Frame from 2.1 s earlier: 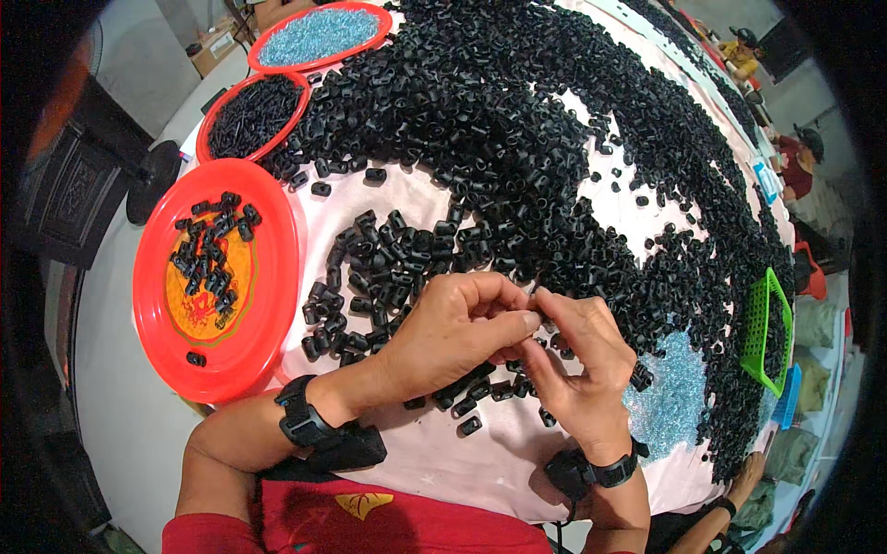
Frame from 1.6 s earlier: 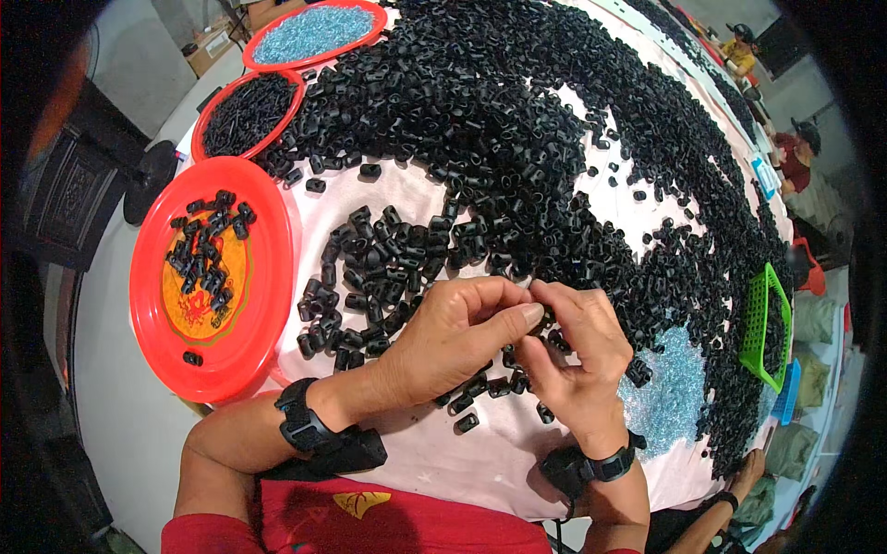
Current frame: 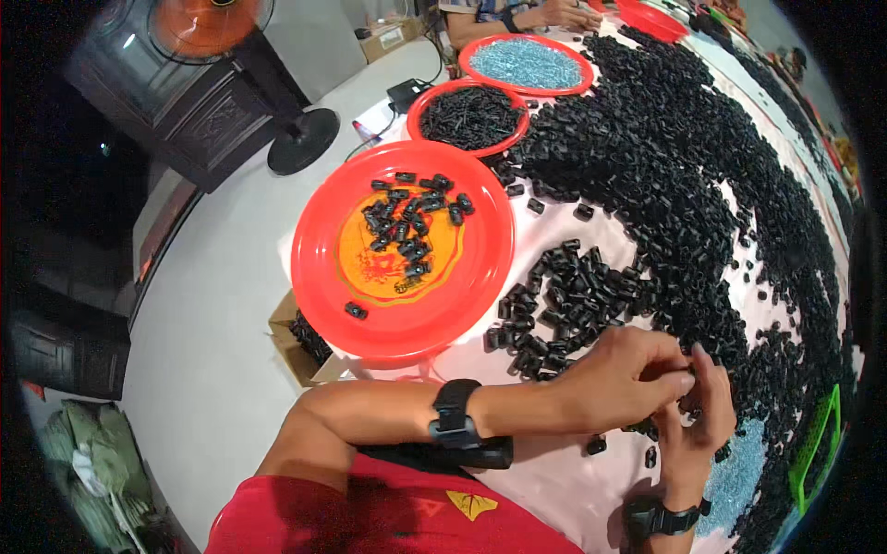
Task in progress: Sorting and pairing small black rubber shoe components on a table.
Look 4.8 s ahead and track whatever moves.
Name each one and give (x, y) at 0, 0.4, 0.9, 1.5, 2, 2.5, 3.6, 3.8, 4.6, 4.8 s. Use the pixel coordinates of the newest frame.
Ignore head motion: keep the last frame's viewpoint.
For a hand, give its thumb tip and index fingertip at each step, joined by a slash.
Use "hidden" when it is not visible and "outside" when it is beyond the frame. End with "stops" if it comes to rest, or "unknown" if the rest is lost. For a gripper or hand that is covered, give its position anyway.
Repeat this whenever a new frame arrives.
small black rubber component: (689, 368) (589, 300) (460, 226) stops
left hand: (684, 382)/(674, 378) (518, 225)/(515, 214) (513, 361)/(492, 356) (679, 531)/(714, 500) unknown
right hand: (651, 395)/(683, 355) (604, 401)/(602, 367) (628, 391)/(637, 372) (683, 358)/(686, 338) (697, 357)/(699, 340) (705, 371)/(704, 361) (677, 437)/(682, 434) (683, 430)/(684, 425) (683, 380)/(684, 365) (686, 379)/(689, 363)

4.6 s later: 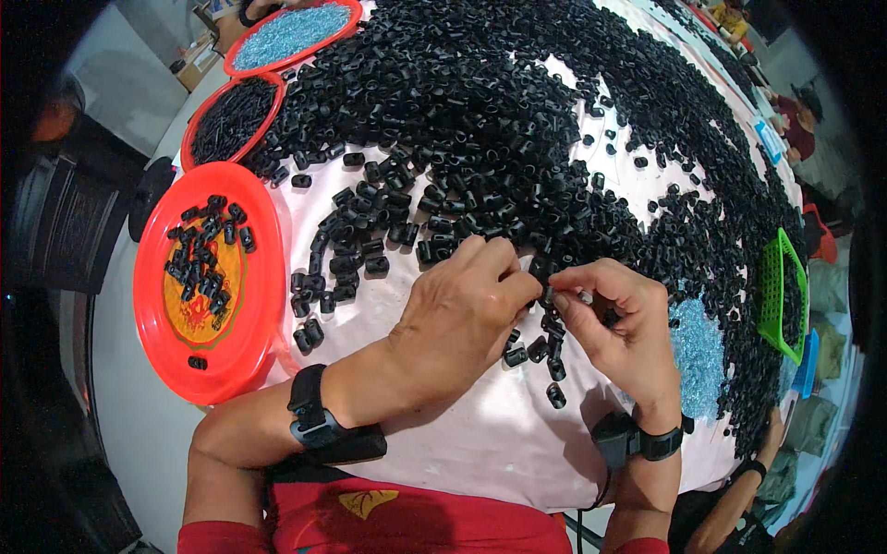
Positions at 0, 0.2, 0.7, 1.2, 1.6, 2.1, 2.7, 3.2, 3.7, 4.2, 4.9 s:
left hand: (518, 308)/(528, 289) (529, 309)/(532, 289) (532, 321)/(538, 306) (534, 319)/(549, 296) (538, 317)/(556, 300) (536, 312)/(551, 297) (519, 283)/(540, 274) (517, 278)/(534, 267) (530, 307)/(545, 290) (533, 308)/(545, 288) (527, 315)/(541, 294)
right hand: (563, 301)/(559, 284) (565, 300)/(561, 281) (562, 311)/(552, 289) (569, 323)/(544, 290) (568, 321)/(547, 292) (557, 314)/(560, 303) (579, 308)/(575, 296) (570, 332)/(563, 311) (563, 300)/(555, 267) (556, 301)/(559, 278) (558, 304)/(557, 285)

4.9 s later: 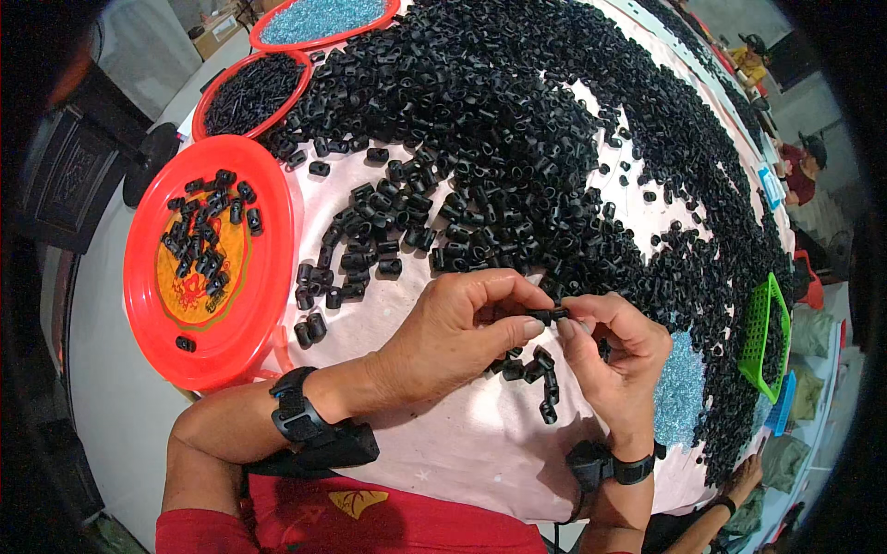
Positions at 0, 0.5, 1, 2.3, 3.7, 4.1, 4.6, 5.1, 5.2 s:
red plate with orange centre: (208, 262) (208, 262) (208, 262) (208, 262) (208, 262) (208, 262) (198, 260) (243, 263) (243, 263)
left hand: (533, 331)/(547, 312) (535, 333)/(546, 317) (530, 334)/(541, 320) (543, 319)/(545, 320) (558, 331)/(565, 351) (297, 194)/(289, 234) (305, 255)/(277, 231) (457, 348)/(458, 310) (497, 369)/(516, 329)
right hand: (563, 324)/(564, 306) (562, 329)/(564, 313) (558, 332)/(558, 319) (520, 345)/(544, 295) (540, 342)/(553, 295) (552, 322)/(561, 308) (570, 315)/(569, 294) (591, 313)/(588, 297) (593, 319)/(590, 303)

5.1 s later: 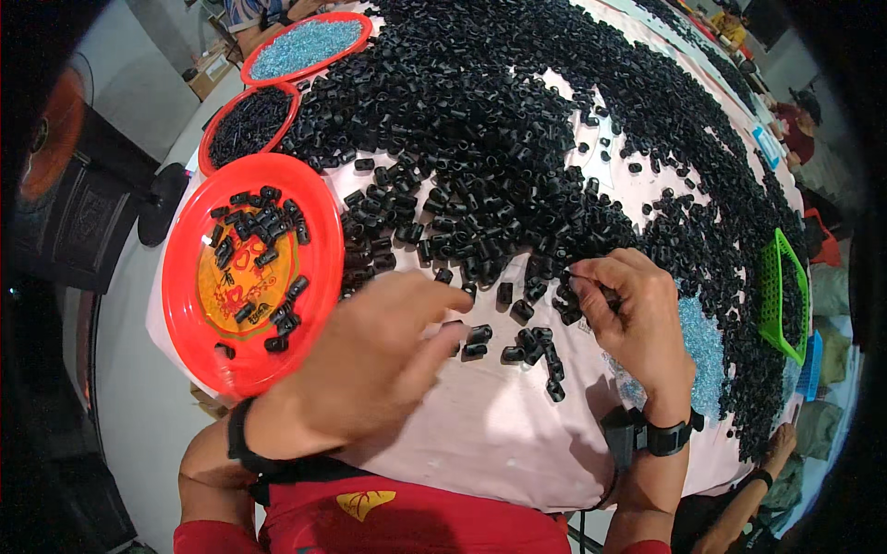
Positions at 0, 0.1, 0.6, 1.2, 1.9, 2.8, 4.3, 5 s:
small black rubber component: hidden hidden hidden hidden (532, 289) (538, 306) (517, 278) (529, 301)
left hand: (453, 329)/(450, 294) (497, 350)/(510, 309) (519, 323)/(532, 303) (507, 299)/(520, 275) (533, 304)/(530, 282) (538, 318)/(538, 305) (519, 292)/(522, 278) (525, 312)/(530, 299)
right hand: (588, 287)/(583, 272) (591, 293)/(586, 278) (606, 330)/(604, 322) (595, 320)/(598, 309) (590, 301)/(580, 280) (566, 313)/(551, 287) (548, 303)/(545, 287) (552, 310)/(545, 286)

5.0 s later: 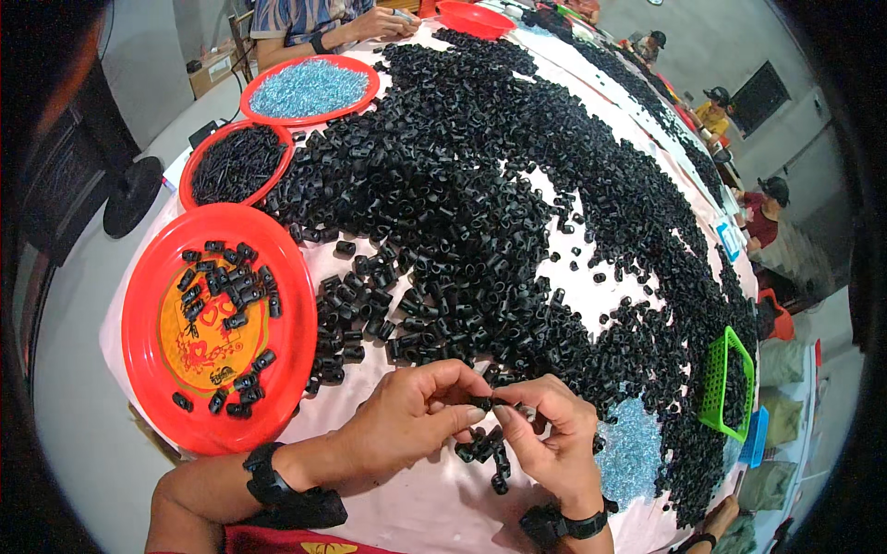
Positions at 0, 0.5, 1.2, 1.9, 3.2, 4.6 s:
left hand: (479, 413)/(485, 400) (477, 413)/(484, 402) (479, 414)/(485, 400) (483, 418)/(488, 410) (483, 407)/(487, 400) (485, 415)/(497, 434)
right hand: (504, 412)/(501, 392) (502, 415)/(498, 393) (506, 408)/(504, 393) (507, 419)/(506, 405) (494, 424)/(496, 393) (479, 424)/(489, 386)

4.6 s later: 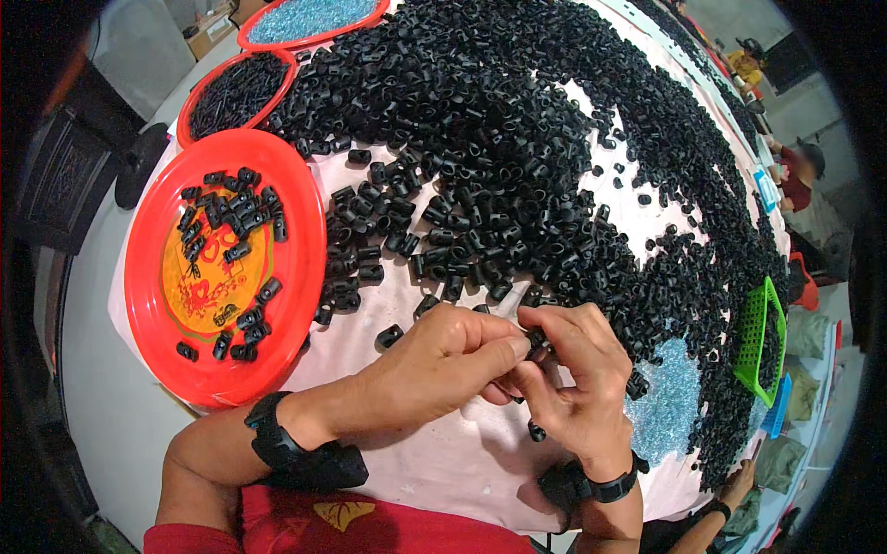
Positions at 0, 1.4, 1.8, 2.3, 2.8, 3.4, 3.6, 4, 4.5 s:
small black rubber component: (532, 339) (531, 332) (530, 332) (538, 332) (289, 56) hidden hidden hidden hidden
left hand: (524, 346)/(536, 369) (516, 319)/(533, 331) (514, 319)/(528, 338) (541, 339)/(547, 361) (277, 60)/(317, 56) (151, 127)/(178, 103) (153, 93)/(184, 69) (316, 71)/(312, 45) (306, 92)/(307, 78)
right hand: (516, 357)/(529, 311) (520, 353)/(542, 310) (513, 355)/(542, 306) (515, 358)/(539, 306) (534, 331)/(546, 289) (503, 364)/(502, 340) (447, 423)/(439, 398) (405, 465)/(390, 439) (409, 465)/(390, 440)

